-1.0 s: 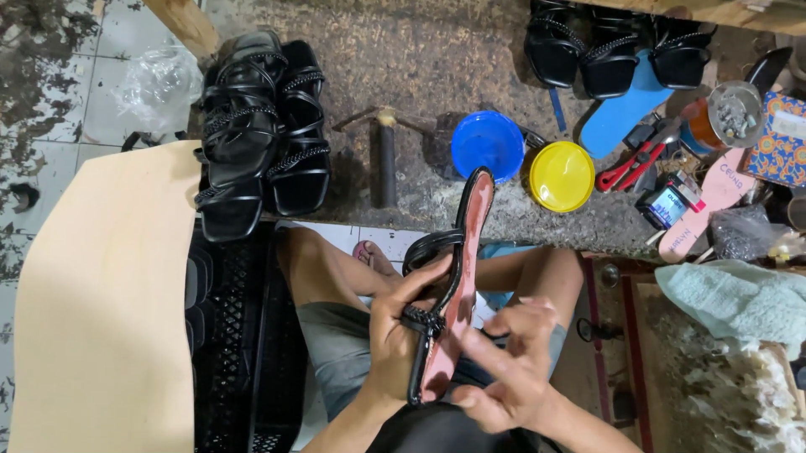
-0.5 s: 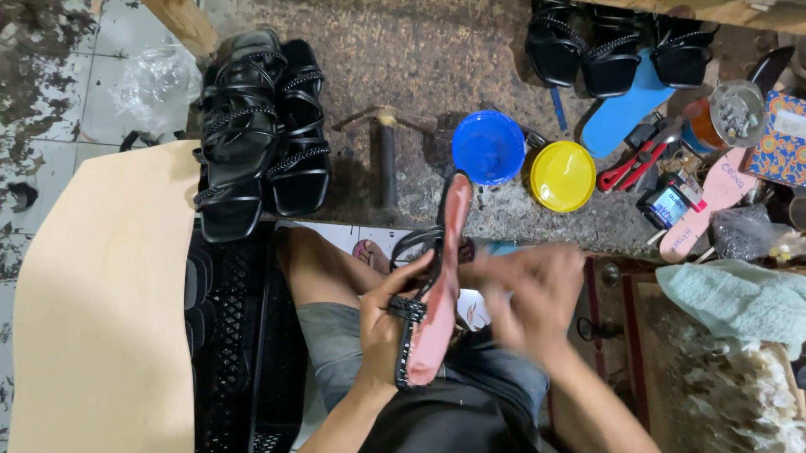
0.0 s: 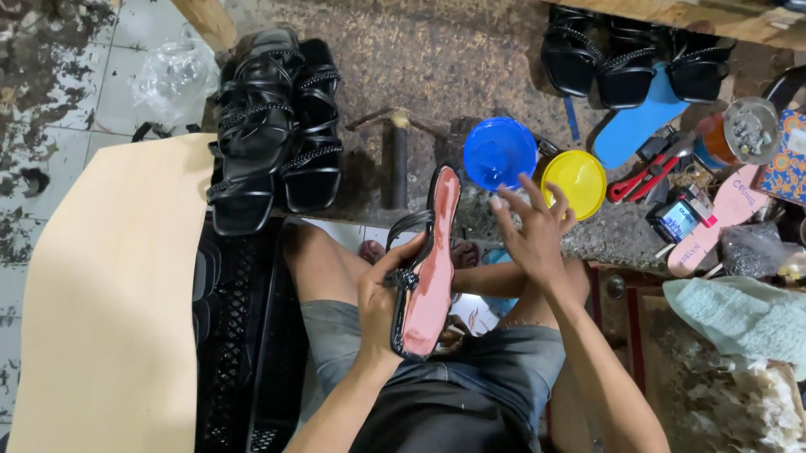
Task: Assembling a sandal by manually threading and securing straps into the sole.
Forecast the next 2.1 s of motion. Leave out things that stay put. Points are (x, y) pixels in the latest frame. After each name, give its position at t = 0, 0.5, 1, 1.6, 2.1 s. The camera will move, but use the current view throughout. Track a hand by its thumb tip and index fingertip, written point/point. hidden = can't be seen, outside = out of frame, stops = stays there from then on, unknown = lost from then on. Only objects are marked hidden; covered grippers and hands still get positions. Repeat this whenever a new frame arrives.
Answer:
black strappy sandal with pink underside: (426, 264) (453, 273) (460, 286) stops
left hand: (410, 266)/(418, 238) (439, 273)/(453, 240) (446, 282)/(464, 251) stops
right hand: (495, 203)/(500, 193) (443, 400)/(425, 342) (445, 408)/(428, 345) (456, 416)/(433, 349) (449, 401)/(418, 353)

